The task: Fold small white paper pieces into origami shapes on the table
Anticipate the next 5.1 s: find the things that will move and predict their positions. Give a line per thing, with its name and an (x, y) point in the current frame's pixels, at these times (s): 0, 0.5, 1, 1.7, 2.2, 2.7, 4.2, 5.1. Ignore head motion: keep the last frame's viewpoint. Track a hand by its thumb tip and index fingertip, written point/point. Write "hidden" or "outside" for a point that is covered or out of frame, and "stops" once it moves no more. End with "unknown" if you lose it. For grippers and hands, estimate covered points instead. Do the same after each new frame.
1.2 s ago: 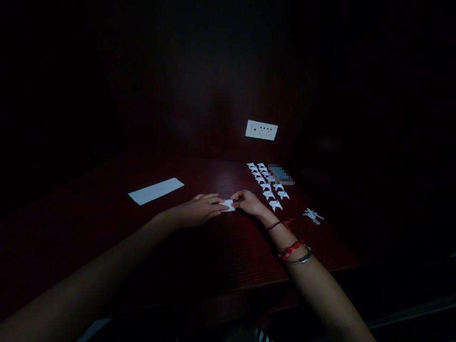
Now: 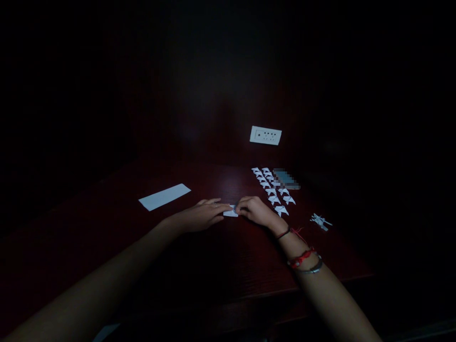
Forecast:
left hand: (222, 217)/(233, 209) (222, 217)/(233, 211) (222, 217)/(233, 210) (223, 218)/(234, 215) (213, 217)/(233, 217) (212, 217)/(232, 217) (206, 216)/(233, 215) (207, 214)/(230, 217)
right hand: (239, 211)/(237, 215) (241, 212)/(233, 213) (243, 211)/(233, 214) (244, 215)/(239, 217) (242, 210)/(237, 208) (238, 214)/(233, 213) (241, 213)/(234, 213) (239, 216)/(227, 216)

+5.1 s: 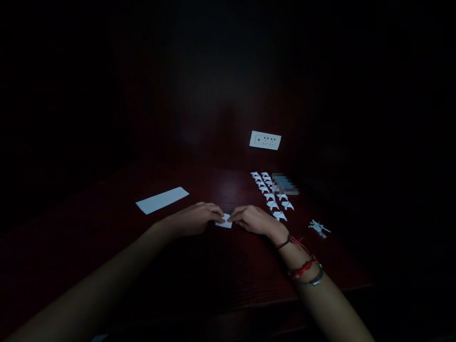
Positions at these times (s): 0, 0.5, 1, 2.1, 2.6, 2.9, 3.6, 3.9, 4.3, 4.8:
left hand: (206, 221)/(229, 224) (203, 221)/(227, 223) (208, 220)/(230, 222) (215, 225)/(229, 224) (198, 226)/(228, 223) (202, 225)/(229, 224) (210, 230)/(230, 221) (209, 233)/(229, 220) (211, 229)/(229, 220) (216, 228)/(229, 220)

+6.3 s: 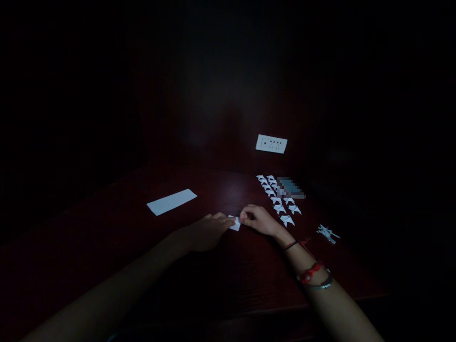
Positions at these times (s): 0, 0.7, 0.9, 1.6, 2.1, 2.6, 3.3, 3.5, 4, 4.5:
left hand: (218, 233)/(237, 222) (218, 231)/(240, 222) (218, 232)/(241, 224) (218, 230)/(239, 223) (219, 229)/(239, 225) (221, 228)/(238, 223) (213, 228)/(237, 226) (214, 226)/(238, 226) (218, 226)/(240, 226) (221, 224)/(242, 223)

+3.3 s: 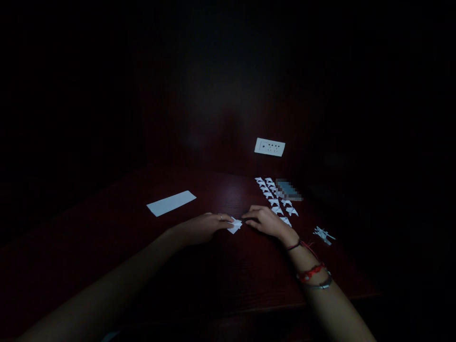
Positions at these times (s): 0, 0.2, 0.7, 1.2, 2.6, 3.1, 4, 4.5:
left hand: (213, 229)/(237, 227) (214, 228)/(238, 228) (218, 228)/(239, 228) (221, 226)/(242, 225) (221, 224)/(240, 227) (220, 224)/(238, 221) (225, 227)/(236, 226) (226, 224)/(234, 225)
right hand: (249, 221)/(241, 217) (244, 224)/(236, 221) (241, 220)/(240, 223) (243, 218)/(241, 220) (246, 223)/(236, 223) (250, 219)/(241, 216) (245, 223)/(238, 219) (243, 226)/(239, 227)

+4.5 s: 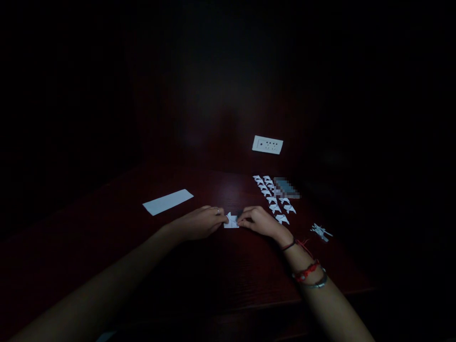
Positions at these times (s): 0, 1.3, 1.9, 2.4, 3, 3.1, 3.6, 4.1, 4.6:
left hand: (222, 223)/(231, 223) (214, 227)/(236, 221) stops

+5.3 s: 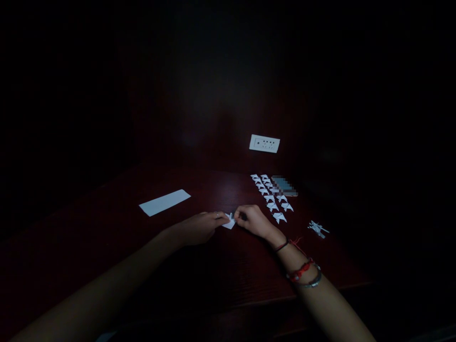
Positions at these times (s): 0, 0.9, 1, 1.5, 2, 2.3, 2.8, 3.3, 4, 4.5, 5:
left hand: (214, 227)/(232, 223) (216, 229)/(234, 222) (216, 229)/(233, 223) (214, 229)/(233, 224) (215, 228)/(235, 224) (215, 228)/(233, 224) (223, 229)/(227, 224) (225, 208)/(227, 207) (221, 213)/(226, 206) (224, 227)/(227, 224) (214, 230)/(229, 229)
right hand: (238, 221)/(236, 221) (238, 224)/(233, 221) (238, 224)/(233, 221) (239, 224)/(234, 225) (241, 225)/(231, 225) (245, 226)/(237, 227) (239, 227)/(231, 223) (236, 219)/(234, 217) (237, 227)/(229, 214) (234, 233)/(229, 227) (230, 235)/(226, 232)

